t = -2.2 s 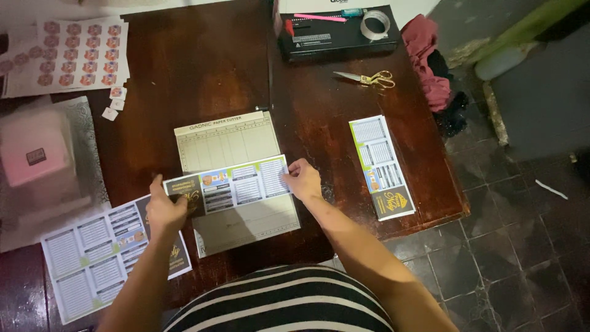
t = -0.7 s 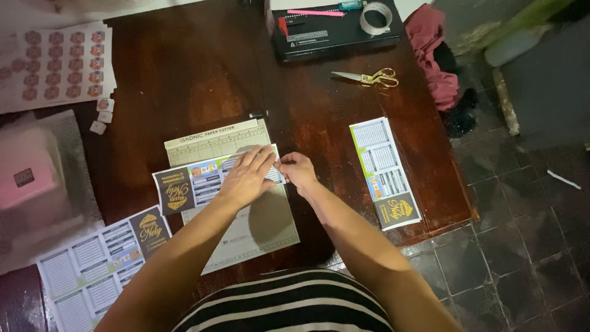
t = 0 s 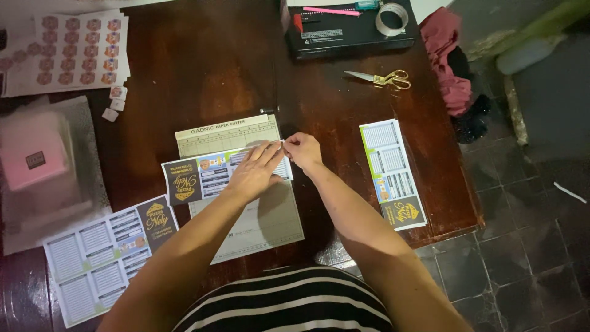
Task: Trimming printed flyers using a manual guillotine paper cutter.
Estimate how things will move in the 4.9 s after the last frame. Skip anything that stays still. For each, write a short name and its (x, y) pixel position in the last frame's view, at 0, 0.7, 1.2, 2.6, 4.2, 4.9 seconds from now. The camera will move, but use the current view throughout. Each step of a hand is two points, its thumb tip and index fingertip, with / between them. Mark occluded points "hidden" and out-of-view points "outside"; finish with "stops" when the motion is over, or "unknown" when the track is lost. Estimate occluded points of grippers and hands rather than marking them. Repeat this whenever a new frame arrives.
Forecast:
black guillotine cutter blade arm: (275, 48) (275, 48) (275, 48) (275, 48) (260, 76) (285, 194)
right hand: (286, 144)/(285, 145) (287, 163)/(288, 165) (288, 163)/(288, 166) (291, 166)/(290, 170) (252, 15)/(273, 12) (325, 272)/(320, 219)

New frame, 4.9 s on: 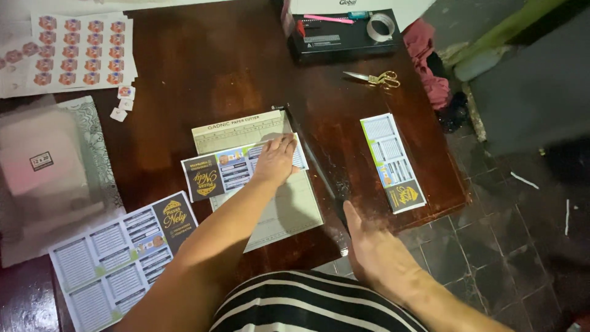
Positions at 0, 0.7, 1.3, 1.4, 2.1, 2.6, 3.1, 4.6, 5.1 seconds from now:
printed pizza menu flyer: (244, 168) (244, 168) (240, 168) (241, 168) (241, 169) (243, 169) (244, 166) (243, 169) (254, 154)
black guillotine cutter blade arm: (324, 177) (315, 187) (309, 185) (309, 186) (335, 91) (324, 34) stops
left hand: (296, 170)/(294, 140) (295, 171)/(293, 140) (294, 170)/(293, 139) (294, 171)/(292, 139) (292, 170)/(292, 139) (293, 171)/(292, 140) (294, 173)/(293, 141) (297, 175)/(289, 134) (257, 183)/(242, 181)
right hand: (363, 248)/(355, 200) (345, 260)/(344, 218) (336, 264)/(338, 224) (334, 264)/(337, 224) (349, 86)/(366, 51) (337, 59)/(351, 21) (315, 149)/(315, 146) (297, 155)/(298, 151) (309, 159)/(310, 159)

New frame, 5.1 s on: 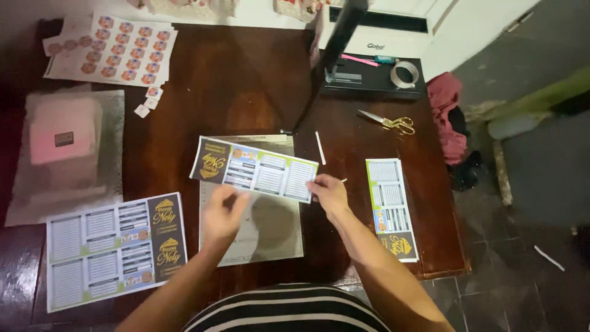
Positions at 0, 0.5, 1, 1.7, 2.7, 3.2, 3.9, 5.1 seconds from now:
printed pizza menu flyer: (255, 170) (269, 192) (286, 198) (288, 198) (289, 197) (289, 197) (289, 195) (288, 190)
left hand: (248, 198)/(235, 193) (258, 186)/(250, 173) (281, 185)/(266, 156) (293, 195)/(301, 151) (292, 196)/(302, 151) (292, 196)/(303, 150) (293, 196)/(302, 152) (294, 200)/(302, 146)
right hand: (308, 185)/(309, 185) (305, 236)/(305, 231) (309, 236)/(315, 226) (309, 233)/(312, 225) (309, 232)/(311, 224) (311, 234)/(312, 224) (311, 233)/(313, 224) (318, 235)/(317, 231)

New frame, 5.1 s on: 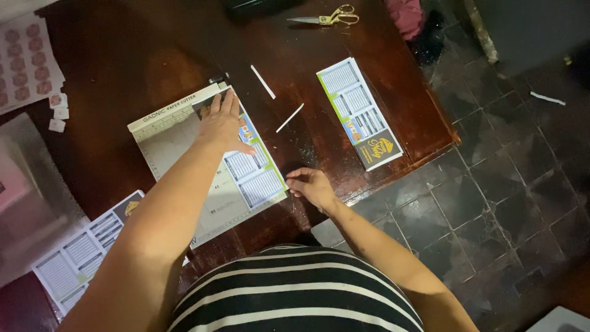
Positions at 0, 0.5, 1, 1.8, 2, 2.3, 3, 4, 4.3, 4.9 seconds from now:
black guillotine cutter blade arm: (205, 37) (205, 37) (205, 37) (205, 37) (205, 37) outside (261, 142) (270, 154) stops
left hand: (249, 158)/(234, 96) (250, 159)/(238, 104) (250, 158)/(240, 110) (254, 161)/(235, 99) stops
right hand: (289, 182)/(288, 178) (284, 182)/(284, 181) (283, 183)/(284, 179) (288, 184)/(290, 176) (253, 51)/(265, 30) outside (306, 214)/(288, 162) (301, 231)/(302, 182) (302, 235)/(308, 189) (305, 235)/(307, 192)

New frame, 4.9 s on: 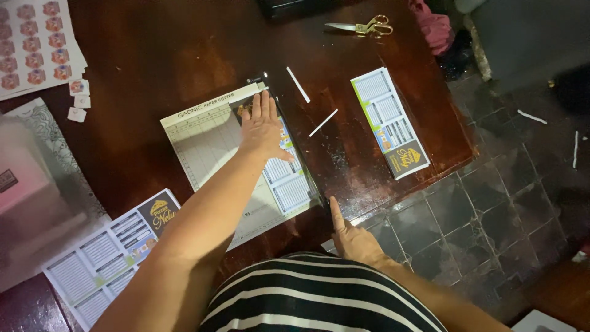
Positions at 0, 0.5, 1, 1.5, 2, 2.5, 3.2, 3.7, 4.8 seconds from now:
black guillotine cutter blade arm: (301, 159) (298, 158) (301, 156) (302, 156) (301, 155) (297, 152) (317, 153) hidden (313, 167)
left hand: (289, 164)/(269, 101) (289, 164)/(274, 117) (297, 183)/(273, 119) (300, 182)/(276, 118) (302, 182)/(276, 118) (303, 181)/(275, 116) (302, 182)/(275, 117) (301, 177)/(277, 115) (289, 173)/(273, 117)
right hand: (334, 239)/(339, 197) (333, 240)/(336, 197) (334, 236)/(337, 194) (334, 238)/(340, 192) (334, 236)/(337, 193) (333, 234)/(337, 194) (357, 223)/(344, 176) unknown

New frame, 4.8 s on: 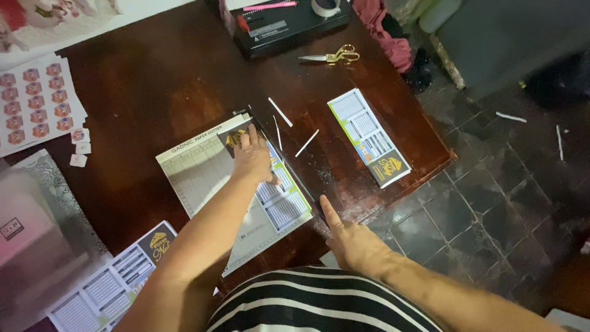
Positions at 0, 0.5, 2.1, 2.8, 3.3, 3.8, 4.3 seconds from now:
black guillotine cutter blade arm: (292, 175) (289, 170) hidden (245, 17) stops
left hand: (277, 188)/(256, 138) (277, 189)/(257, 138) (277, 188)/(258, 133) (275, 185)/(253, 143) (277, 185)/(254, 141) (275, 183)/(253, 138) (239, 195)/(231, 171)

